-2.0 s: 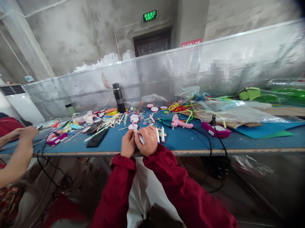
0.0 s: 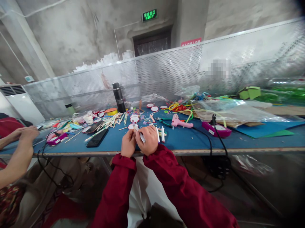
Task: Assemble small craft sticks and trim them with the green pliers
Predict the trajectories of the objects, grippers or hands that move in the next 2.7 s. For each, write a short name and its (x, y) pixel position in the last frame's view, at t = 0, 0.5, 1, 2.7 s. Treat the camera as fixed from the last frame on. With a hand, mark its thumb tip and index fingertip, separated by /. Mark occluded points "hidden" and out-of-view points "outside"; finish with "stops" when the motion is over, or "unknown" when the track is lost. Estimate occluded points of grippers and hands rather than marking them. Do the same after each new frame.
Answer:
left hand: (137, 133)/(138, 136) (137, 133)/(137, 135) (136, 134)/(137, 134) (135, 130)/(133, 125)
right hand: (138, 132)/(138, 135) (137, 132)/(138, 135) (136, 133)/(137, 137) (135, 129)/(135, 129)

